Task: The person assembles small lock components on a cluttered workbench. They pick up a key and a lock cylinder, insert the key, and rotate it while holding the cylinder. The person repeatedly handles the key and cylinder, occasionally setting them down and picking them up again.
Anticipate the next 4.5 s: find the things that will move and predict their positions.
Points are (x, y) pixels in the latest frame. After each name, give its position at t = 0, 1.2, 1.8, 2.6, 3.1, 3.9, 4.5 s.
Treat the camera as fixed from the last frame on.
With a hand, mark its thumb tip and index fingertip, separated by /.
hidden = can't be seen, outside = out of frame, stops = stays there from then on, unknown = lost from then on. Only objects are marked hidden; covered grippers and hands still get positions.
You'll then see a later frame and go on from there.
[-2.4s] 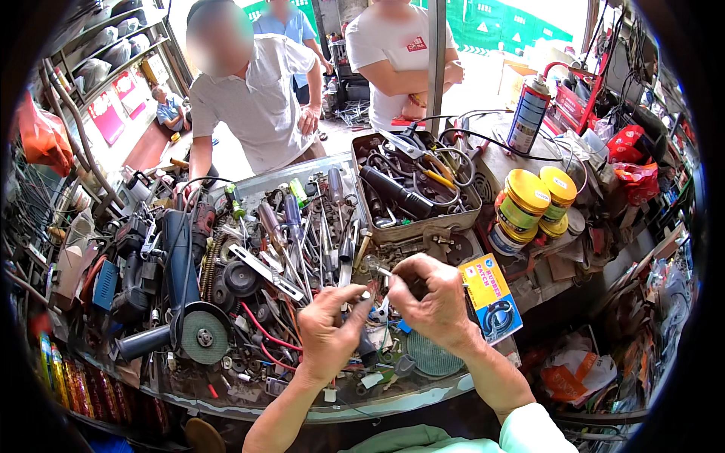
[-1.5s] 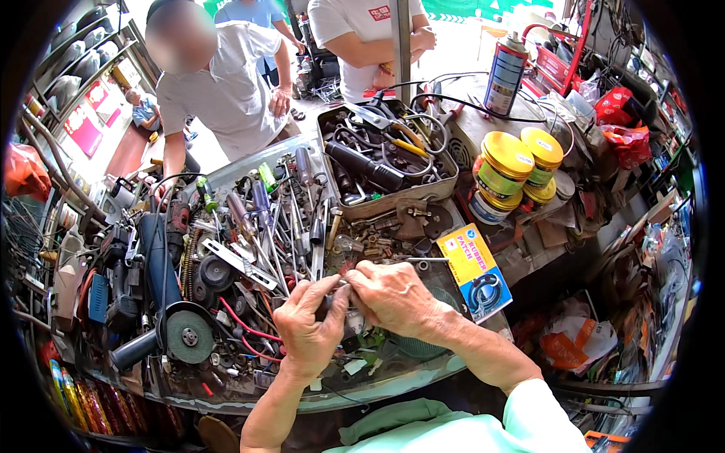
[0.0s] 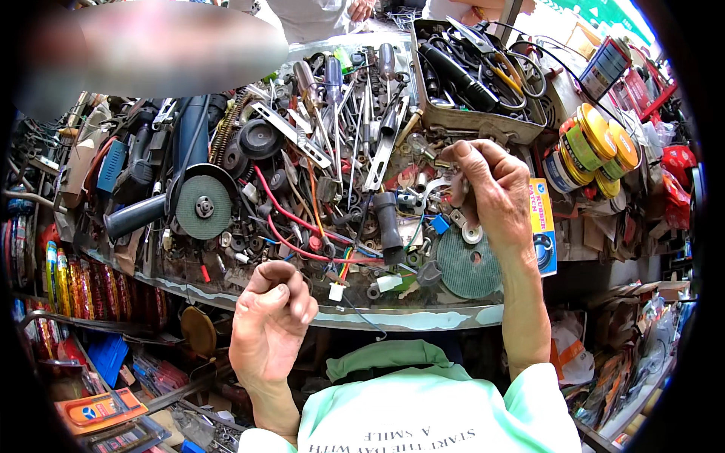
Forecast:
small silver key: (444, 163) (431, 150) (434, 174) (434, 212) (448, 189) (463, 162) (332, 241)
left hand: (283, 293)/(287, 273) (362, 256)/(360, 247) (361, 257)/(360, 262) (410, 205)/(421, 217) (480, 173)/(471, 171) (426, 164)/(416, 162) (446, 168)/(445, 154)
right hand: (460, 145)/(445, 161) (445, 164)/(442, 151) (447, 187)/(442, 171) (450, 225)/(450, 201) (483, 180)/(479, 168) (476, 165)/(474, 159) (468, 171)/(466, 167)

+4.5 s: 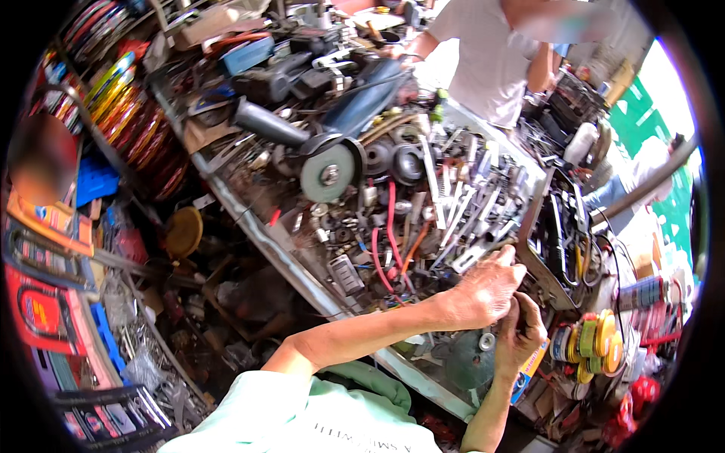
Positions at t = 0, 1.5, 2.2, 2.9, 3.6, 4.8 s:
small silver key: (386, 275) (509, 310) (515, 296) (536, 261) (556, 218) (547, 209)
small metal lock cylinder: (381, 275) (511, 299) (509, 294) (532, 258) (556, 212) (546, 203)
left hand: (503, 288)/(509, 278) (508, 296)/(511, 291) (505, 291)/(509, 287) (494, 150)/(507, 175) (553, 202)/(558, 199) (544, 187)/(542, 191)
right hand: (513, 299)/(513, 296) (511, 305)/(519, 302) (524, 300)/(522, 293) (566, 244)/(543, 261) (574, 216)/(558, 239) (560, 211)/(540, 231)

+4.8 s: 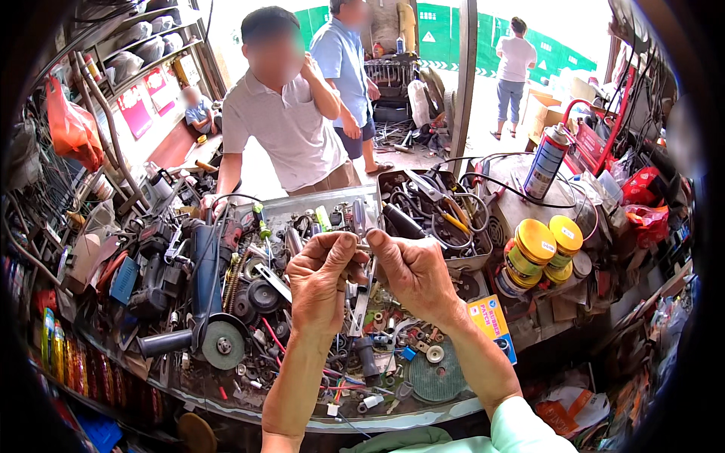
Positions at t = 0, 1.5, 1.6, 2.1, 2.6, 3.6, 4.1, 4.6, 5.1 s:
small silver key: (365, 247) (382, 243) (381, 243) (375, 244) (370, 240) (370, 243) (375, 243) (385, 253) (394, 263)
small metal lock cylinder: (358, 245) (374, 242) (373, 242) (370, 243) (366, 241) (365, 242) (368, 242) (376, 252) (384, 261)
left hand: (343, 239)/(350, 238) (361, 246)/(364, 238) (359, 244)/(362, 238) (356, 244)/(363, 240) (353, 242)/(359, 238) (355, 244)/(360, 238) (357, 241)/(362, 239) (358, 239)/(362, 237) (381, 265)/(380, 258)
right hand: (372, 241)/(380, 262) (382, 234)/(391, 249) (379, 232)/(388, 246) (379, 236)/(392, 244) (378, 235)/(385, 247) (378, 236)/(380, 245) (377, 244)/(386, 253) (376, 236)/(383, 243) (402, 251)/(412, 272)

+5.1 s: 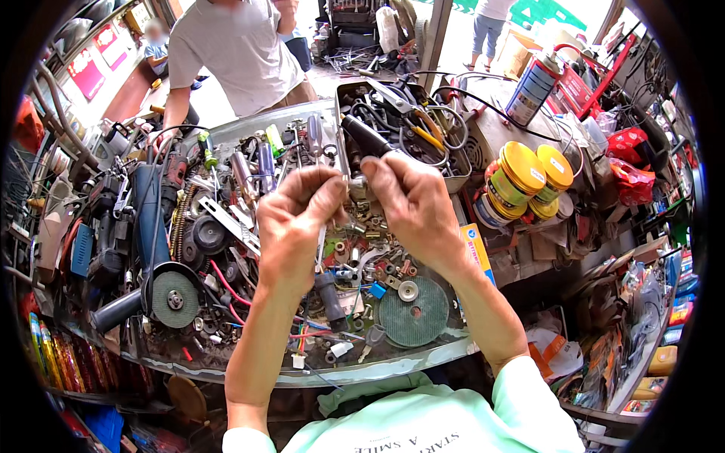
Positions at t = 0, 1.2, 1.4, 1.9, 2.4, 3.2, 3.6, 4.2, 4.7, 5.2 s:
small silver key: (358, 181) (362, 263) (352, 269) (340, 281) (352, 268) (349, 272) (353, 273) (361, 261) (361, 266) (355, 269)
small metal lock cylinder: (346, 179) (358, 252) (345, 270) (333, 281) (349, 263) (342, 272) (347, 271) (354, 260) (357, 265) (355, 254)
left hand: (341, 184)/(341, 176) (358, 263)/(343, 241) (340, 259)/(335, 244) (334, 253)/(334, 239) (342, 256)/(340, 228) (340, 258)/(347, 239) (346, 254)/(354, 242) (352, 263)/(358, 249) (349, 253)/(350, 254) (346, 257)/(349, 248)
right hand: (368, 166)/(382, 193) (369, 261)/(371, 264) (361, 271)/(366, 272) (351, 280)/(359, 279) (357, 276)/(362, 274) (353, 280)/(364, 280) (355, 280)/(364, 277) (368, 265)/(371, 264) (364, 270)/(368, 267) (360, 276)/(366, 271)

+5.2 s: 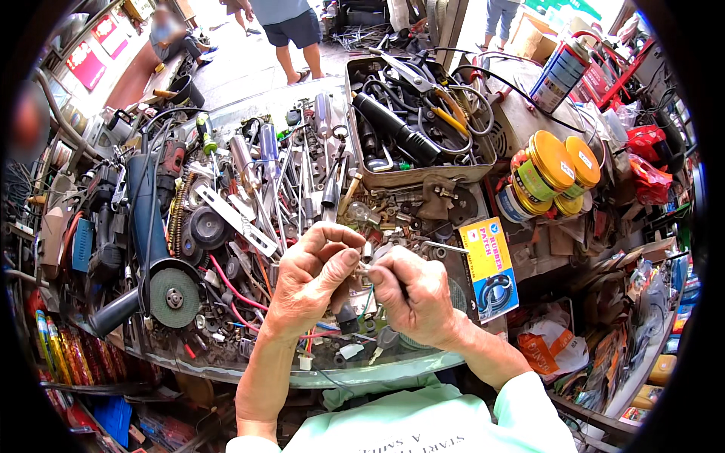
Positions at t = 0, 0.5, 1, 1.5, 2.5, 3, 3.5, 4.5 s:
small silver key: (366, 267) (363, 267) (369, 264) (378, 256) (367, 266) (371, 260) (398, 196) (415, 194)
small metal lock cylinder: (366, 251) (357, 264) (360, 264) (369, 256) (357, 264) (358, 260) hidden hidden
left hand: (356, 255)/(359, 244) (359, 253)/(368, 246) (360, 248)/(374, 242) (366, 256)/(369, 231) (354, 248)/(363, 239) (352, 245)/(369, 245) (358, 254)/(360, 234) (371, 216)/(365, 205)
right hand: (371, 275)/(378, 270) (370, 275)/(377, 270) (379, 265)/(383, 267) (383, 258)/(387, 263) (377, 264)/(381, 265) (381, 258)/(384, 259) (407, 209)/(409, 201) (425, 203)/(430, 194)

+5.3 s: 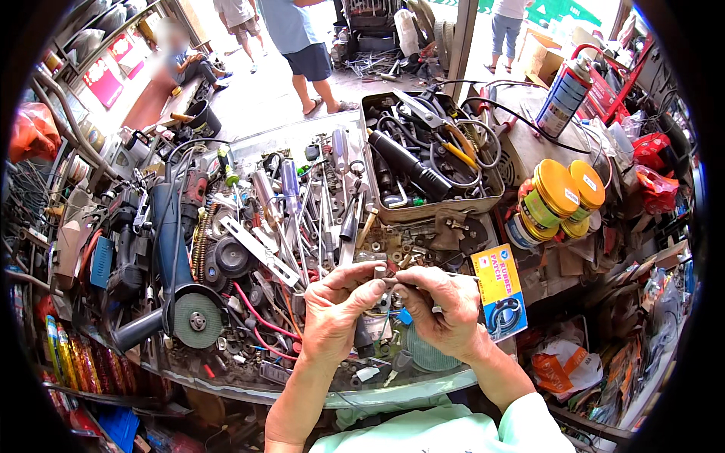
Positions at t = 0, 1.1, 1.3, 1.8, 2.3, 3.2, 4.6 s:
small silver key: (391, 280) (444, 250) (453, 242) (439, 234) (435, 233) (406, 261) (438, 233)
small metal lock cylinder: (379, 272) (334, 266) (349, 266) hidden hidden (399, 259) hidden
left hand: (378, 288)/(378, 262) (333, 276)/(330, 256) (350, 279)/(346, 260) (387, 257)/(392, 249) (387, 256)/(382, 248) (394, 270)/(393, 250) (403, 250)/(409, 239)
right hand: (402, 288)/(404, 271) (444, 257)/(454, 255) (462, 245)/(468, 240) (450, 235)/(454, 232) (440, 240)/(444, 235) (414, 273)/(418, 255) (449, 240)/(452, 233)

